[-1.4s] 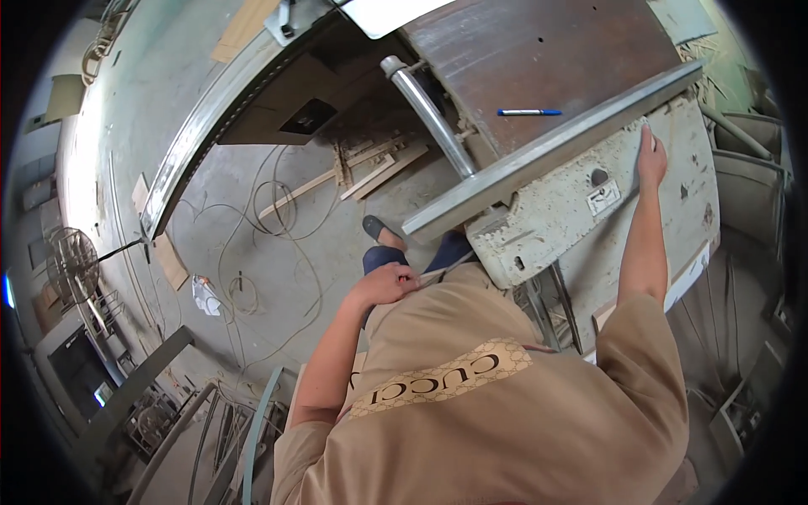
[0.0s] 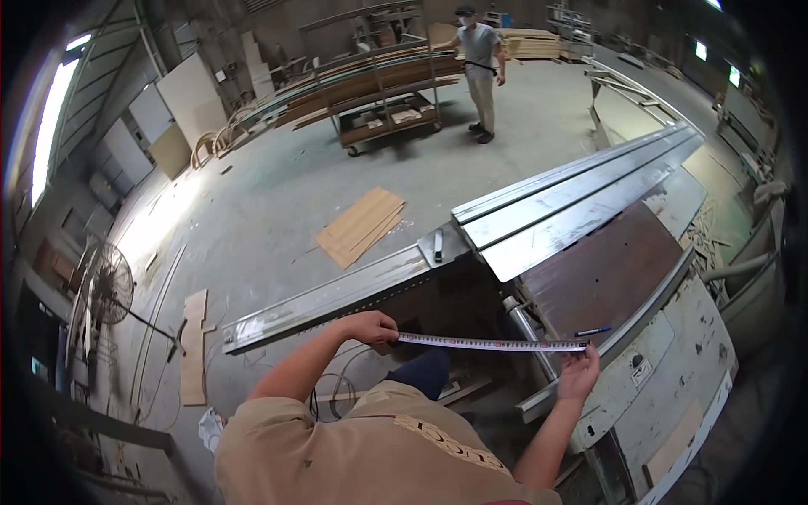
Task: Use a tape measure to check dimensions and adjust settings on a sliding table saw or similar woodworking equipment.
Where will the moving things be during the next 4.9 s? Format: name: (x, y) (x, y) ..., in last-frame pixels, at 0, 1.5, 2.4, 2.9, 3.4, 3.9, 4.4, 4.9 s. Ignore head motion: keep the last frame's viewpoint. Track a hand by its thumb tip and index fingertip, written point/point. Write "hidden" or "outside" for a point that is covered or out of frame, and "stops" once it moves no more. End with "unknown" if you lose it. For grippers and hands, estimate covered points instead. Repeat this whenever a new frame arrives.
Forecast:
orange and black tape measure: (486, 343) (610, 250) (610, 250) (610, 249) (611, 249) (610, 259) (611, 256) (614, 265)
left hand: (397, 337)/(393, 340) (578, 212)/(573, 209) (579, 213)/(575, 209) (579, 212)/(575, 209) (579, 212)/(575, 209) (576, 214)/(577, 213) stops
right hand: (589, 349)/(586, 341) (642, 287)/(639, 289) (641, 286)/(638, 290) (641, 286)/(637, 289) (641, 287)/(637, 290) (642, 303)/(638, 307) stops

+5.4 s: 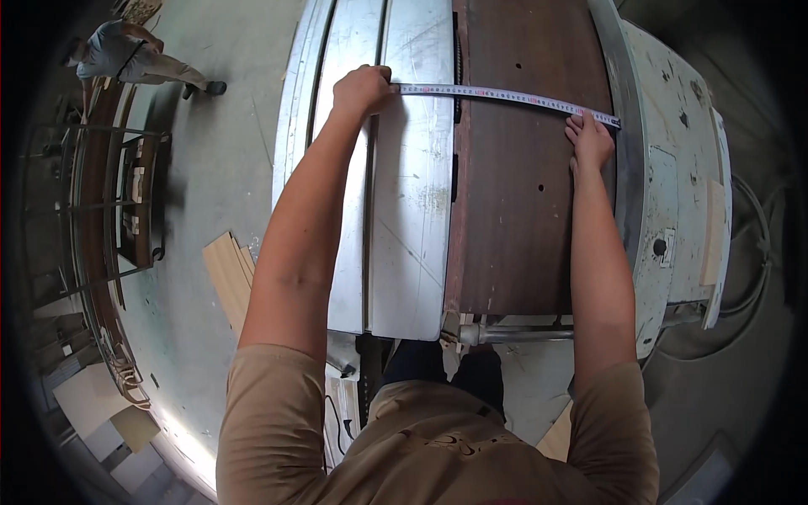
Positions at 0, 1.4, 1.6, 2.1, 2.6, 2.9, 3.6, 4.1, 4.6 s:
orange and black tape measure: (502, 95) (530, 166) (618, 326) (590, 426) (593, 399) hidden hidden hidden hidden
saw rip fence with pale green base: (645, 220) (645, 220) (645, 220) (645, 220) (645, 220) (622, 239) (621, 224) (616, 219) (614, 217)
left hand: (395, 88)/(385, 84) (390, 224)/(378, 214) (493, 395)/(485, 377) (609, 426)/(586, 419) (618, 378)/(598, 387) (626, 383)/(599, 390) (625, 352)/(602, 374) (625, 354)/(601, 373) (631, 365)/(605, 372)
right hand: (586, 110)/(578, 114) (617, 139)/(607, 145) (684, 289)/(671, 290) (652, 406)/(649, 402) (694, 280)/(689, 263) (664, 162)/(663, 133) (664, 146)/(656, 120) (659, 145)/(655, 116) (653, 141)/(648, 124)

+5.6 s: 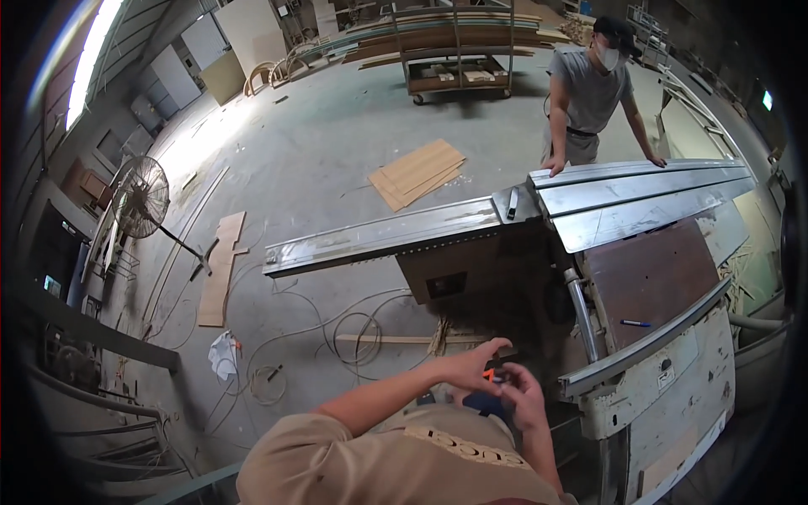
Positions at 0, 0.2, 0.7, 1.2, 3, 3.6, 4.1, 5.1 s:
orange and black tape measure: (494, 376) (526, 352) (572, 281) (643, 251) (660, 250) stops
left hand: (498, 391)/(509, 346) (484, 339)/(479, 340) (502, 230)/(493, 233) (613, 194)/(608, 193) (637, 204)/(634, 203) stops
right hand: (507, 386)/(509, 367) (577, 360)/(585, 345) (623, 317)/(620, 311) (658, 281)/(652, 278) (677, 286)/(673, 290) stops

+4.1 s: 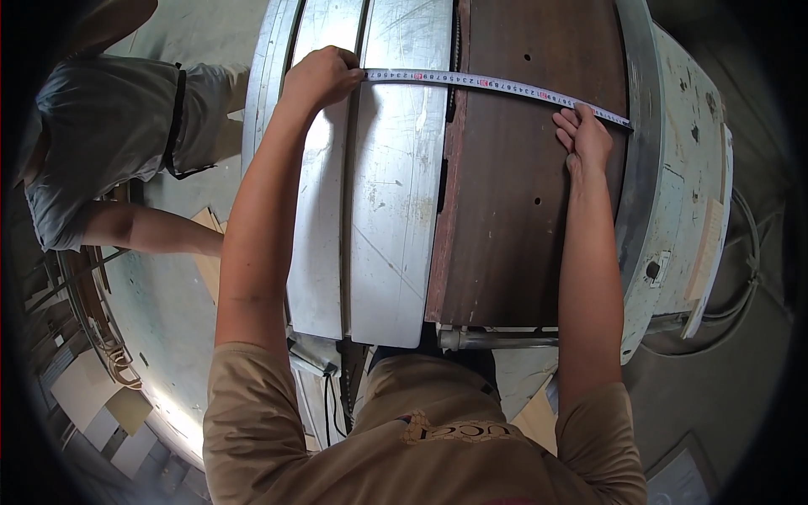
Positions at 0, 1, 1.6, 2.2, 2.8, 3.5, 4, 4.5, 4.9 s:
orange and black tape measure: (490, 83) (490, 83) (496, 85) (435, 407) (576, 411) hidden hidden hidden hidden
saw rip fence with pale green base: (646, 240) (646, 240) (646, 240) (646, 240) (646, 240) (629, 269) stops
left hand: (359, 73)/(351, 71) (357, 71)/(350, 71) (352, 75)/(345, 71) (443, 387)/(431, 365) (585, 411)/(581, 404) (586, 398)/(574, 405) (584, 394)/(577, 397) (588, 398)/(578, 397) (587, 400)/(579, 398)
right hand: (577, 104)/(572, 107) (578, 104)/(572, 106) (576, 105)/(567, 104) (579, 422)/(567, 389) (659, 355)/(655, 348) (667, 138)/(685, 115) (666, 162)/(665, 127) (664, 161)/(660, 136) (658, 155)/(662, 129)

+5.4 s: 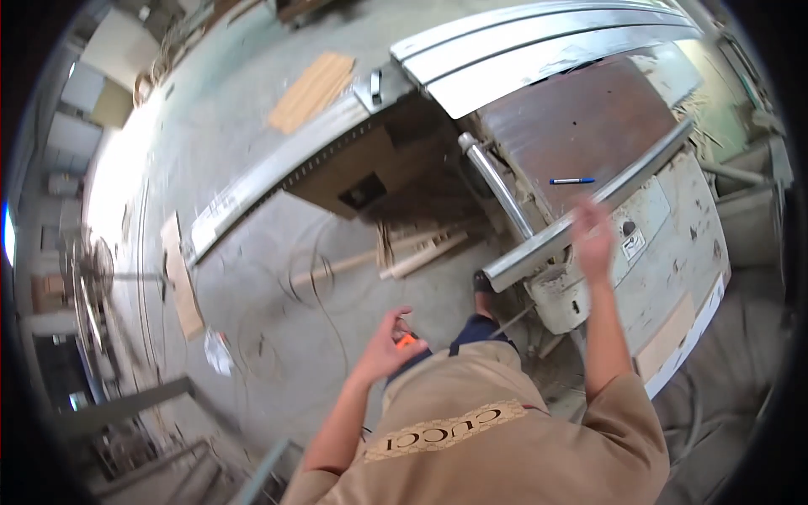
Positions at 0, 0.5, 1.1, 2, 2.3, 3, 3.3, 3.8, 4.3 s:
orange and black tape measure: (405, 340) (372, 310) (462, 136) (595, 88) (593, 88) (595, 89) (596, 88) (597, 89) (603, 97)
left hand: (428, 347)/(413, 312) (379, 326)/(385, 280) (362, 128)/(355, 136) (552, 41)/(547, 41) (550, 42)/(546, 42) (553, 42)/(548, 42) (554, 42)/(549, 42) (557, 45)/(552, 45) (566, 55)/(558, 54)
right hand: (576, 222)/(581, 208) (399, 312)/(397, 290) (507, 137)/(494, 141) (627, 128)/(622, 132) stops

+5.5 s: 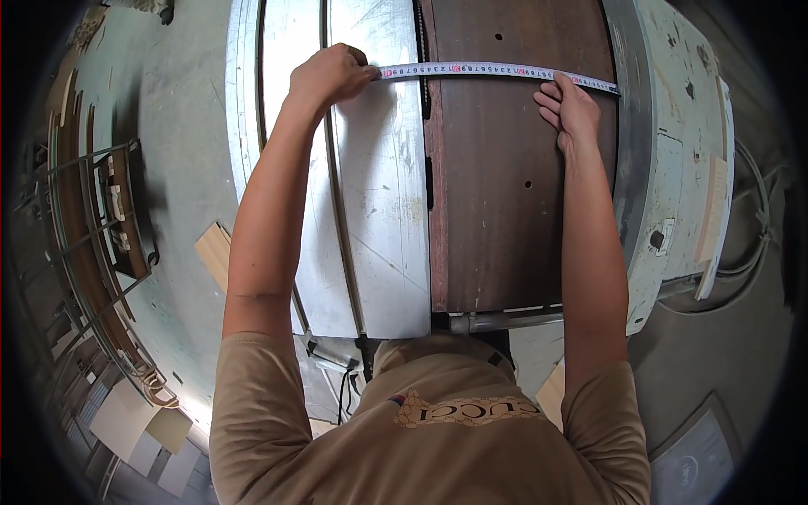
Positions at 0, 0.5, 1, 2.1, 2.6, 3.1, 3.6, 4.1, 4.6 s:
orange and black tape measure: (490, 68) (495, 68) (489, 116) (557, 414) (586, 381) hidden hidden hidden hidden
saw rip fence with pale green base: (649, 208) (649, 208) (649, 208) (649, 208) (649, 208) (626, 250) (633, 248) (621, 199) (634, 310)
left hand: (373, 73)/(359, 72) (376, 71)/(363, 70) (426, 163)/(382, 136) (563, 407)/(563, 398) (595, 372)/(586, 364) (598, 370)/(595, 369) (596, 363)/(592, 363) (594, 366)/(594, 361) (558, 408)/(542, 396)
right hand: (558, 74)/(550, 80) (559, 75)/(552, 80) (533, 93)/(524, 97) (643, 382)/(633, 375) (696, 267)/(689, 245) (650, 123)/(645, 86) (664, 118)/(660, 83) (650, 109)/(651, 80) (629, 308)/(630, 294)

